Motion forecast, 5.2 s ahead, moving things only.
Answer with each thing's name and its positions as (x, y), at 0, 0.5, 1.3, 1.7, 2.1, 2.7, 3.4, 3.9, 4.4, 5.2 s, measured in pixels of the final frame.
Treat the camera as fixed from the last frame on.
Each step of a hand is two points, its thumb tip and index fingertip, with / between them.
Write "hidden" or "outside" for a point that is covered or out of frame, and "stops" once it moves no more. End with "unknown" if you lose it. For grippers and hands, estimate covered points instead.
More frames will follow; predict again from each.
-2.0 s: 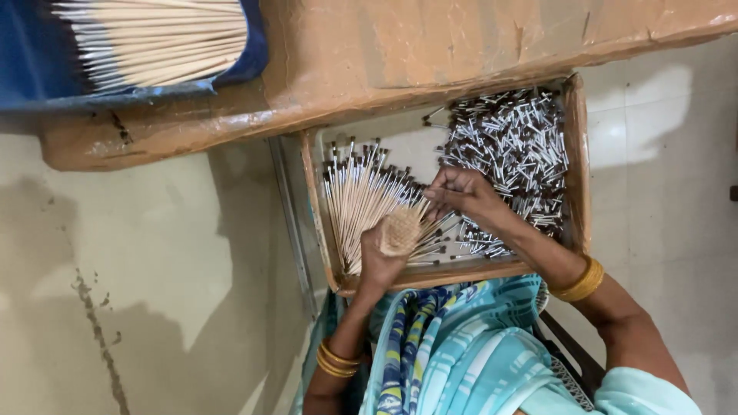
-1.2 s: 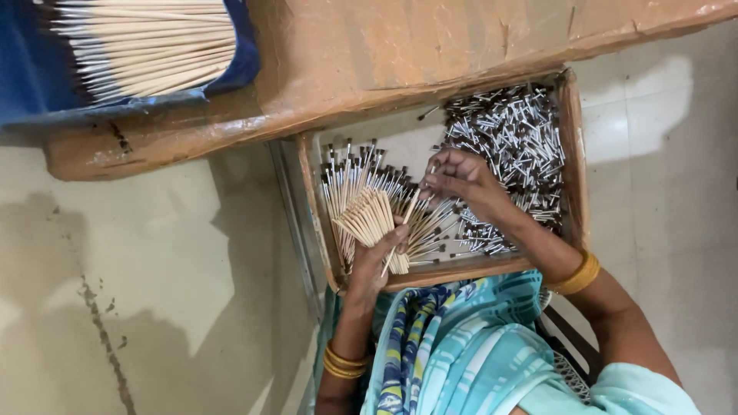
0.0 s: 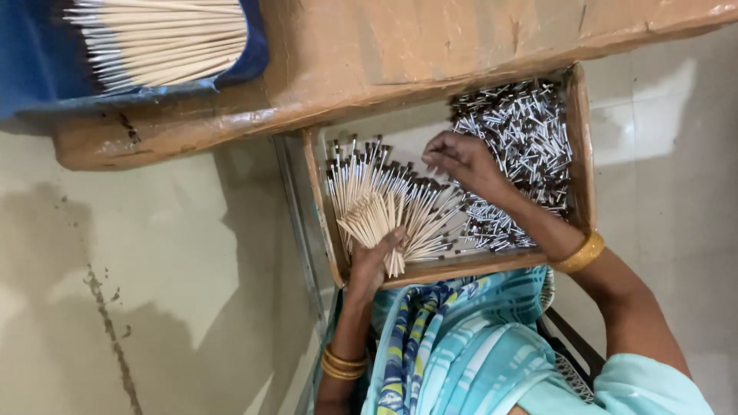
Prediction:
bundle of wooden brush handles: (376, 227) (381, 231) (412, 239) (368, 232) (370, 227) (385, 227) (364, 229) (380, 227) (384, 227) (365, 226)
left hand: (395, 235)/(390, 223) (407, 239)/(407, 231) (420, 243)/(413, 220) (392, 242)/(387, 234) (395, 232)/(390, 219) (410, 232)/(402, 218) (390, 234)/(383, 227) (405, 233)/(405, 223) (409, 235)/(411, 228) (391, 231)/(383, 224)
right hand: (429, 159)/(427, 158) (438, 186)/(437, 189) (437, 190)/(436, 197) (456, 140)/(441, 125) (437, 152)/(436, 146) (433, 188)/(434, 192) (447, 128)/(448, 125) (437, 178)/(435, 180) (435, 192)/(435, 193) (419, 141)/(423, 132)

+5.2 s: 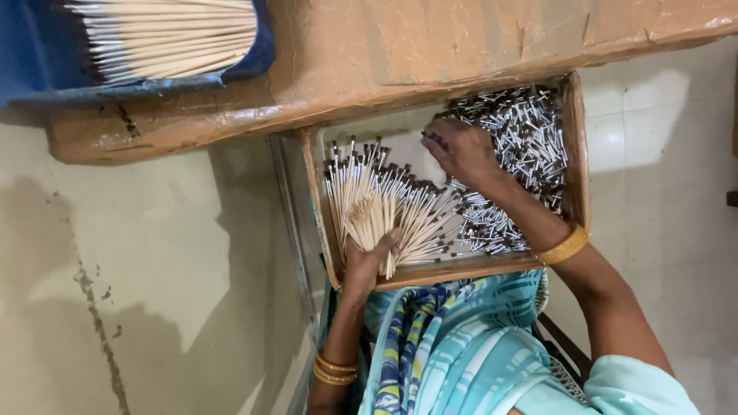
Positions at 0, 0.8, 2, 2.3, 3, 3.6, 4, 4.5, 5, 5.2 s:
bundle of wooden brush handles: (369, 225) (387, 229) (378, 224) (411, 243) (367, 226) (406, 244) (378, 234) (375, 236) (373, 229) (383, 230)
left hand: (395, 231)/(387, 224) (413, 236)/(408, 224) (402, 231)/(406, 223) (423, 245)/(416, 229) (393, 232)/(396, 229) (418, 246)/(412, 232) (410, 241)/(410, 233) (396, 239)/(383, 227) (397, 237)/(395, 224) (411, 238)/(410, 226)
right hand: (427, 142)/(431, 133) (433, 194)/(434, 197) (440, 177)/(435, 182) (436, 188)/(431, 195) (433, 163)/(433, 163) (435, 187)/(434, 191) (433, 197)/(435, 197) (465, 129)/(458, 110) (434, 166)/(431, 168) (438, 176)/(435, 178)

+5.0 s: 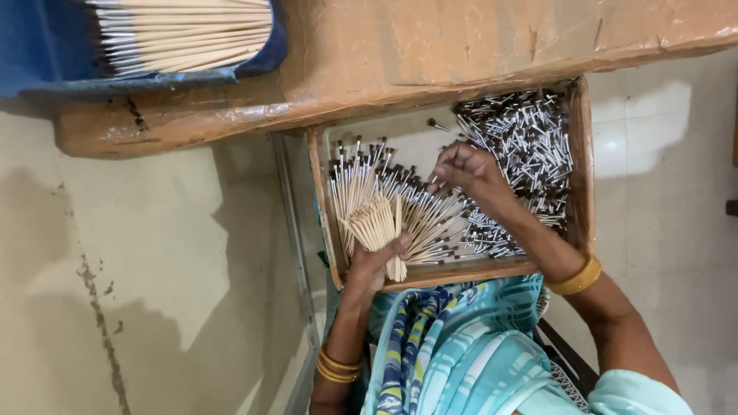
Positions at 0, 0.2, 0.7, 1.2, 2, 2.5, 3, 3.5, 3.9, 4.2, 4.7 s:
bundle of wooden brush handles: (377, 229) (388, 230) (387, 231) (413, 239) (368, 223) (377, 227) (383, 229) (363, 232) (377, 221) (382, 225) (379, 240)
left hand: (401, 238)/(399, 225) (416, 240)/(415, 227) (416, 241)/(411, 231) (424, 245)/(417, 228) (396, 228)/(393, 220) (403, 235)/(406, 229) (409, 237)/(403, 222) (384, 245)/(380, 236) (401, 229)/(404, 221) (406, 234)/(408, 226) (391, 249)/(386, 227)
right hand: (441, 167)/(438, 170) (445, 178)/(442, 180) (456, 183)/(452, 187) (440, 196)/(443, 200) (435, 165)/(434, 163) (449, 179)/(448, 183) (441, 191)/(441, 195) (443, 139)/(436, 120) (440, 173)/(438, 176) (439, 183)/(438, 186) (451, 136)/(459, 114)

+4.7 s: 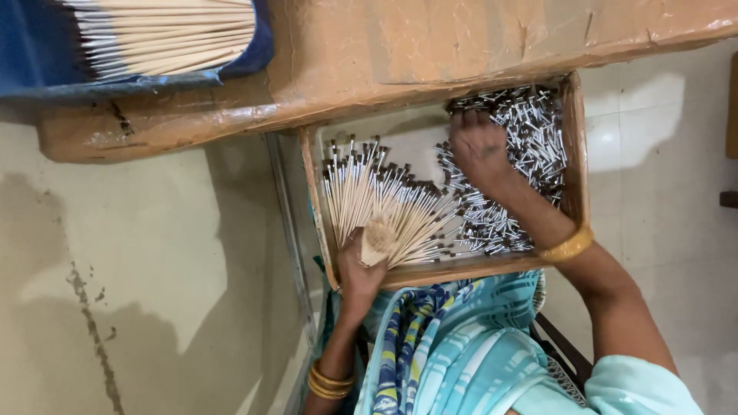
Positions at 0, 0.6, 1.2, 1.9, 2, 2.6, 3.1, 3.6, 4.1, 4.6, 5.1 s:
bundle of wooden brush handles: (376, 241) (373, 219) (373, 223) (381, 223) (381, 223) (391, 239) (374, 225) (383, 224) (377, 237) (380, 223) (412, 250)
left hand: (388, 249)/(382, 227) (399, 228)/(400, 220) (401, 232)/(398, 219) (406, 231)/(409, 225) (406, 232)/(408, 226) (393, 251)/(390, 229) (397, 234)/(400, 229) (409, 232)/(411, 225) (397, 241)/(389, 228) (405, 228)/(407, 223) (422, 252)/(410, 234)
right hand: (446, 134)/(453, 112) (434, 164)/(435, 162) (460, 160)/(450, 151) (445, 174)/(443, 179) (446, 173)/(445, 180) (436, 157)/(436, 156) (442, 148)/(442, 145) (437, 188)/(437, 191) (453, 145)/(452, 135) (443, 170)/(439, 175) (433, 195)/(433, 199)

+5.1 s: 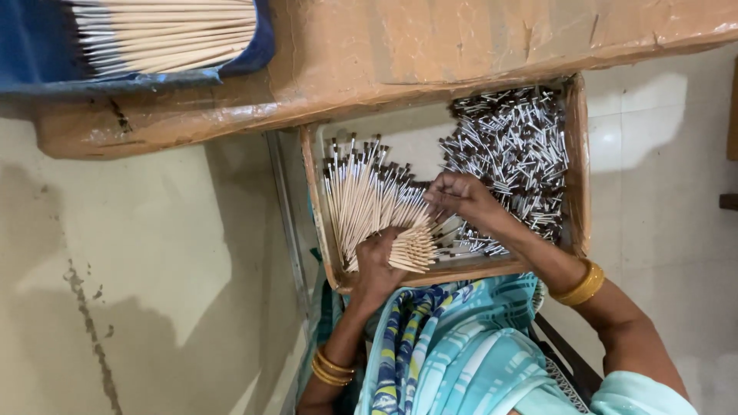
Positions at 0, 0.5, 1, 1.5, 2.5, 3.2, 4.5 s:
bundle of wooden brush handles: (411, 249) (368, 231) (384, 224) (383, 227) (377, 232) (369, 227) (385, 234)
left hand: (420, 251)/(409, 233) (388, 236)/(386, 230) (406, 232)/(408, 229) (407, 238)/(408, 227) (396, 237)/(389, 227) (392, 232)/(388, 221) (402, 240)/(397, 224)
right hand: (432, 193)/(432, 198) (448, 143)/(442, 127) (444, 172)/(441, 176) (443, 184)/(441, 190) (458, 161)/(447, 150) (441, 151)/(445, 148) (441, 164)/(454, 155)

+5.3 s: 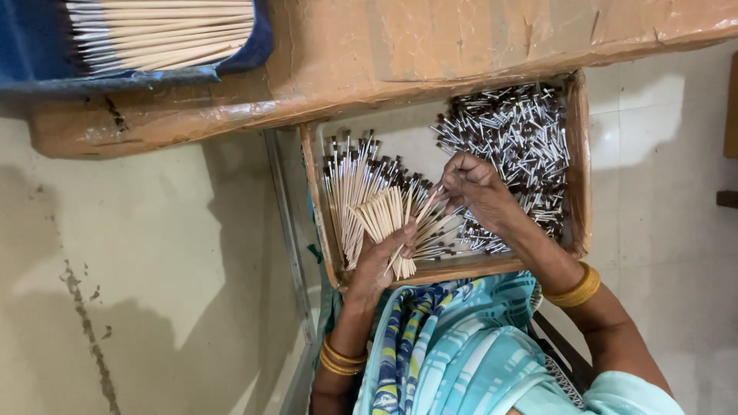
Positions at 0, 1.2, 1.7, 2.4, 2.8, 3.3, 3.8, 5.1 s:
bundle of wooden brush handles: (383, 224) (377, 225) (387, 224) (422, 249) (368, 239) (377, 223) (400, 222) (379, 213)
left hand: (410, 227)/(412, 222) (400, 231)/(403, 222) (412, 233)/(414, 226) (425, 250)/(415, 232) (388, 242)/(385, 235) (404, 226)/(407, 216) (402, 235)/(393, 205) (408, 223)/(407, 231)
right hand: (448, 177)/(449, 180) (441, 181)/(436, 180) (452, 181)/(450, 187) (439, 192)/(437, 199) (462, 158)/(457, 150) (441, 173)/(438, 177) (420, 170)/(425, 175) (453, 176)/(447, 180)

